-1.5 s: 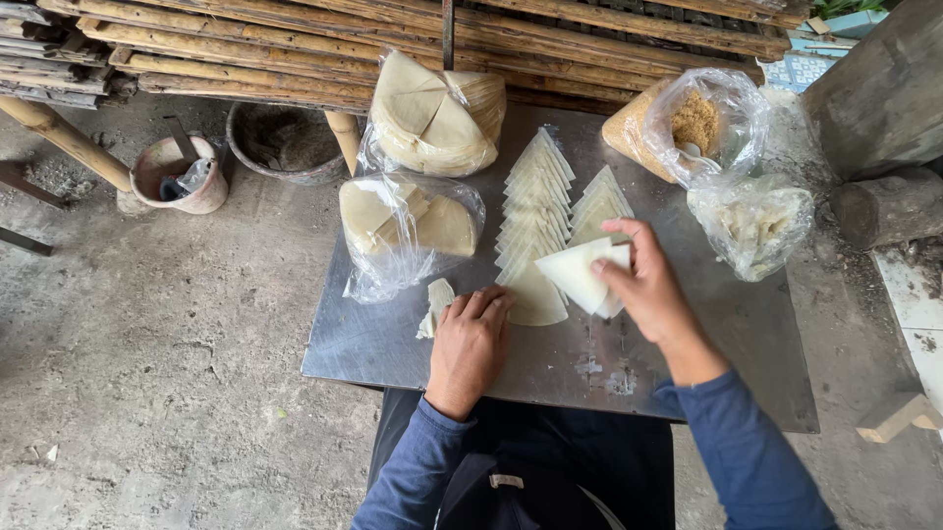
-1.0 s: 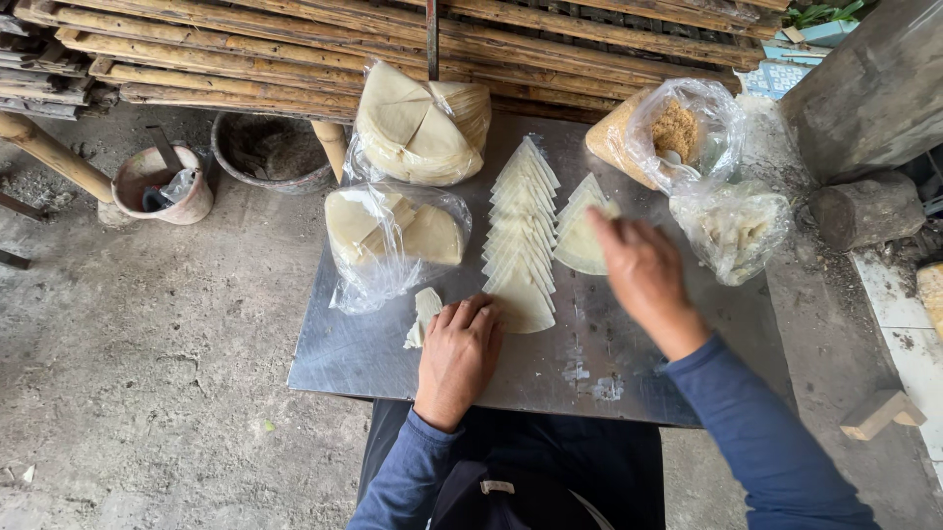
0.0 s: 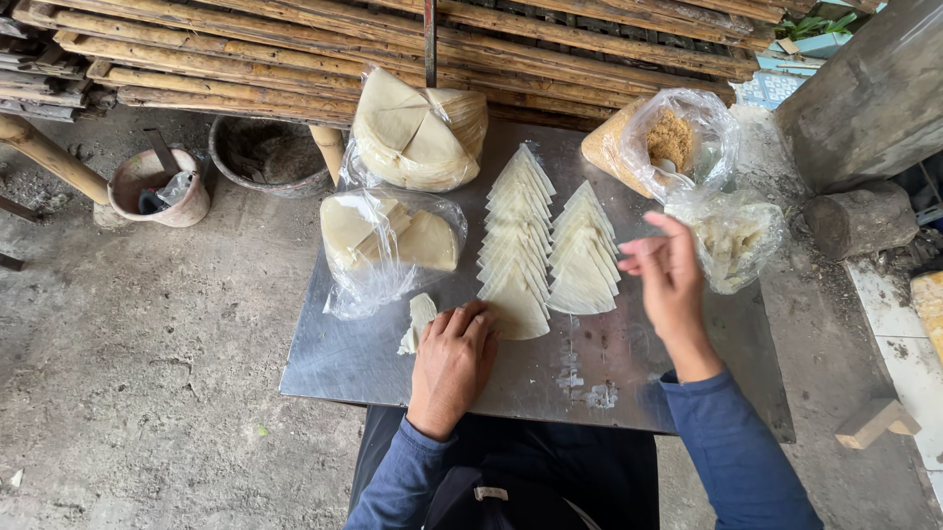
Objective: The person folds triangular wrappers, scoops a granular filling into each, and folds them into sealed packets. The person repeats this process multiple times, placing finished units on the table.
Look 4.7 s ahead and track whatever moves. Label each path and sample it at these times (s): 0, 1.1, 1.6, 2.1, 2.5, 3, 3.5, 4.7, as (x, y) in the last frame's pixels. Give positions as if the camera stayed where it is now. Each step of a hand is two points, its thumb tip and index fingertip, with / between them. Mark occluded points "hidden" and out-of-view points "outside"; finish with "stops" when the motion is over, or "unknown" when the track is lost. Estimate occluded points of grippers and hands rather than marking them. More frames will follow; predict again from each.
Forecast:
triangular pastry wrapper: (519, 312) (533, 258) (578, 285) (558, 323) (559, 338) (555, 342) (557, 344) (548, 359)
white plastic spoon: (673, 171) (673, 171) (673, 171) (673, 171) (673, 171) (664, 182) (672, 171) (682, 204)
left hand: (494, 334)/(490, 313) (495, 318)/(487, 304) (498, 320)/(492, 304) (531, 341)/(520, 320) (530, 344)/(522, 326) (528, 347)/(518, 335) (532, 361)/(526, 338) (518, 363)/(510, 347)
right hand: (640, 243)/(647, 217) (548, 245)/(557, 214) (609, 252)/(612, 217) (556, 357)/(547, 320) (622, 295)/(624, 266) (667, 196)/(678, 178) (688, 180)/(694, 170) (720, 225)/(721, 219)

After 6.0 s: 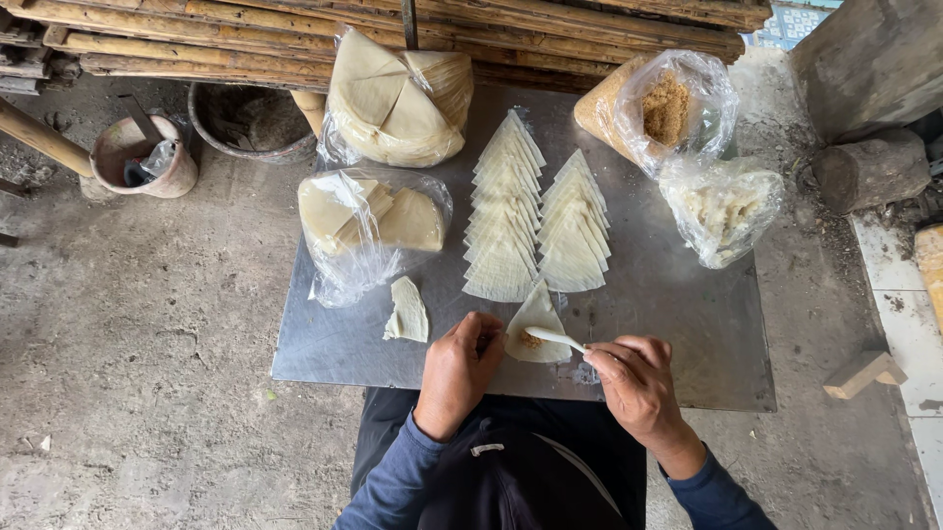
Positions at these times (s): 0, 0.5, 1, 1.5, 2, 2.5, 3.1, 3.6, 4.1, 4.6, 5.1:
triangular pastry wrapper: (536, 330) (537, 330) (537, 336) (539, 329) (540, 326) (537, 318) (537, 311) stops
white plastic spoon: (554, 337) (571, 326) (672, 142) stops
left hand: (502, 336)/(495, 325) (505, 337)/(496, 326) (507, 347)/(498, 334) (507, 345)/(507, 332) (514, 344)/(518, 327) (529, 346)/(523, 329) (524, 350)/(530, 332) (526, 358)/(532, 334) (533, 370)/(529, 333) (528, 336)/(529, 324) (530, 325)/(533, 312)
right hand: (591, 362)/(588, 352) (605, 355)/(608, 345) (689, 158)/(694, 144) (587, 365)/(590, 345) (569, 366)/(568, 346) (558, 354)/(557, 334) (546, 358)/(543, 337) (547, 361)/(545, 339) (545, 354)/(542, 336) (549, 344)/(544, 325) (551, 328)/(550, 312)

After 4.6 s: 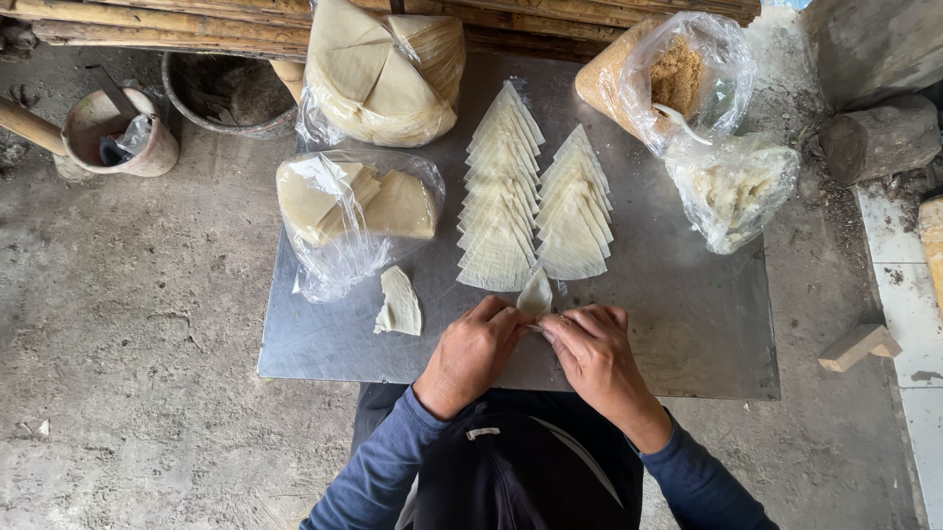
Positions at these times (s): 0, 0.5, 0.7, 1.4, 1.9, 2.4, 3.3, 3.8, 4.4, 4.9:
triangular pastry wrapper: (535, 300) (536, 296) (537, 302) (535, 298) (538, 291) (536, 290) (536, 291) (534, 291) (527, 318) (531, 297)
left hand: (525, 330)/(526, 318) (527, 319)/(530, 304) (525, 317)/(520, 299) (520, 324)/(521, 316) (527, 316)/(521, 304) (525, 311)/(518, 301) (525, 306)/(521, 298) (527, 300)/(520, 290) (514, 325)/(519, 304) (504, 303)/(506, 277)
right hand: (547, 337)/(542, 317) (549, 320)/(548, 304) (551, 322)/(553, 312) (544, 331)/(544, 315) (542, 326)/(544, 316) (537, 319)/(542, 309) (542, 314)/(544, 302) (545, 309)/(546, 296) (531, 354)/(539, 315) (526, 318)/(547, 254)

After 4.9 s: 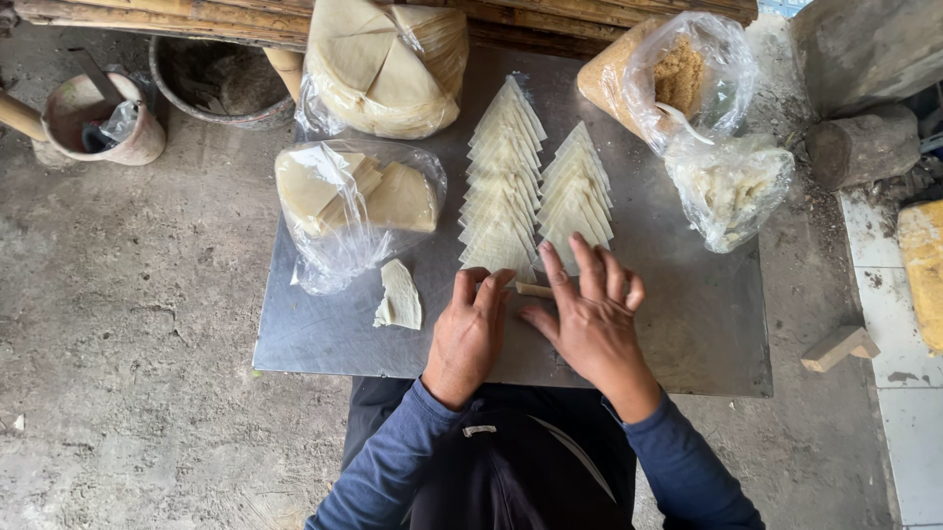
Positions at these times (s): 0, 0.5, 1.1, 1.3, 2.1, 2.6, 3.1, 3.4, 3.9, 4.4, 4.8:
triangular pastry wrapper: (533, 290) (525, 279) (518, 408) hidden hidden hidden hidden hidden hidden hidden hidden
triangular pastry wrapper: hidden hidden (511, 266) (511, 266) (498, 251) (547, 222) (546, 278) (530, 301) (533, 314) stops
torn wrapper scrap: (398, 296) (398, 296) (398, 296) (398, 296) (398, 296) (398, 296) (398, 296) (398, 296) (398, 296) (423, 301) (503, 359)
left hand: (506, 296)/(508, 270) (505, 295)/(507, 272) (487, 297)/(491, 278) (473, 290)/(471, 269) (486, 272)/(477, 269) (485, 279)/(480, 261) (495, 303)/(495, 282) (513, 322)/(502, 298) (491, 325)/(479, 307) (403, 316)/(397, 306) (500, 364)/(501, 339)
right hand: (527, 312)/(548, 249) (542, 290)/(543, 270) (533, 413)/(528, 399) (529, 363)/(533, 358) (495, 289)/(499, 254) (568, 212)/(565, 214) (551, 302)/(549, 285) (525, 344)/(524, 323) (573, 328)/(572, 314) (602, 309)/(600, 291) (526, 346)/(523, 328)

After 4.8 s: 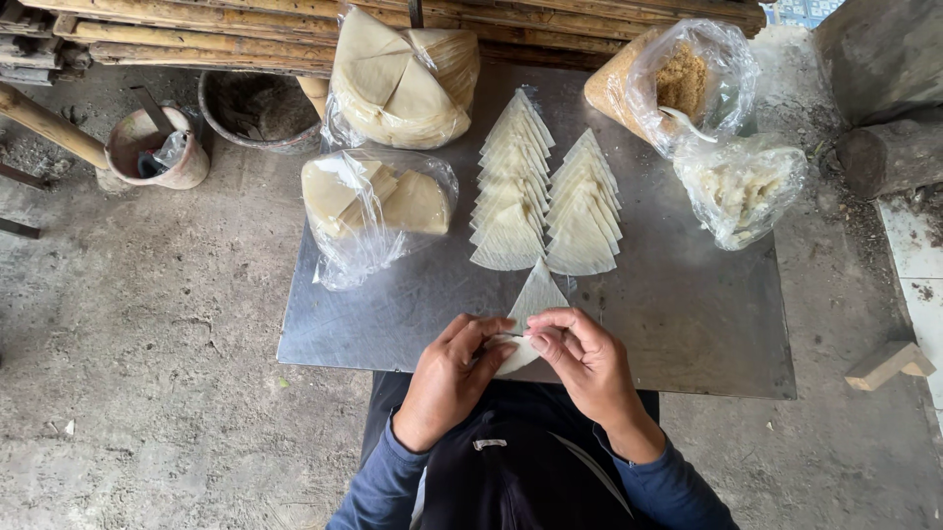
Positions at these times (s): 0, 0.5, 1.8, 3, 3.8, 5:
white plastic spoon: (687, 124) (687, 124) (678, 114) (577, 286) (558, 300) (683, 115)
torn wrapper scrap: (513, 352) (517, 357) (402, 320) stops
left hand: (508, 353)/(508, 328) (504, 347)/(504, 336) (514, 328)/(504, 326) (506, 328)/(498, 305) (504, 329)/(496, 304) (515, 328)/(514, 313)
right hand: (533, 336)/(530, 320) (537, 353)/(535, 328) (702, 128)/(703, 118) (622, 290)/(615, 283) (599, 310)/(593, 293) (586, 327)/(587, 304)

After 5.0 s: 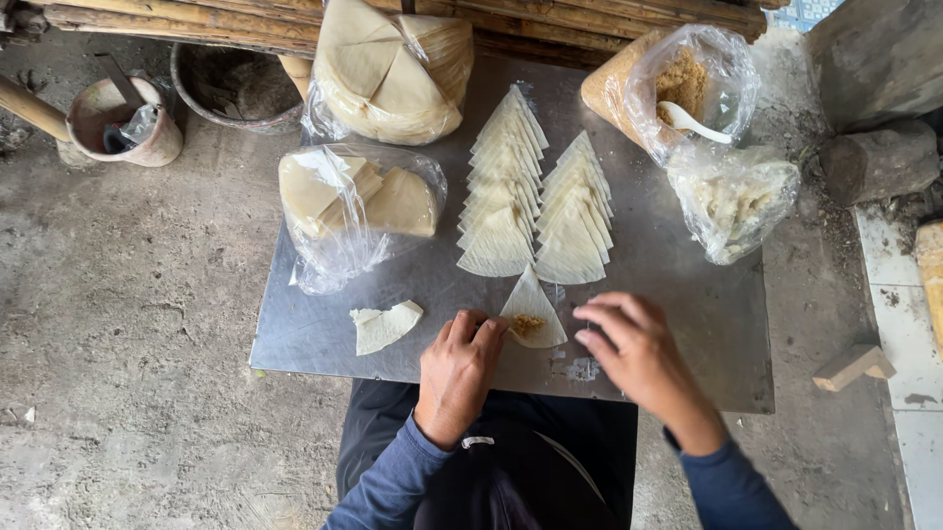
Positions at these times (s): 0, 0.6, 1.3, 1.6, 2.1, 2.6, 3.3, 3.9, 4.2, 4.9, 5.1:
triangular pastry wrapper: (530, 315) (530, 311) (529, 308) (529, 303) (527, 297) (528, 297) (528, 291) stops
left hand: (503, 338)/(502, 323) (514, 343)/(516, 319) (521, 337)/(517, 320) (517, 342)/(522, 323) (520, 348)/(523, 324) (506, 345)/(519, 319) (520, 324)/(521, 310) (519, 311)/(521, 302) (519, 325)/(522, 307) (515, 305)/(515, 295) (516, 304)/(515, 295)
right hand: (575, 337)/(577, 313) (563, 332)/(560, 318) (562, 337)/(558, 316) (559, 331)/(550, 315) (539, 338)/(535, 323) (531, 359)/(536, 319) (544, 321)/(538, 308) (545, 317)/(541, 304) (534, 331)/(537, 314) (529, 317)/(534, 304) (531, 314)/(533, 296)

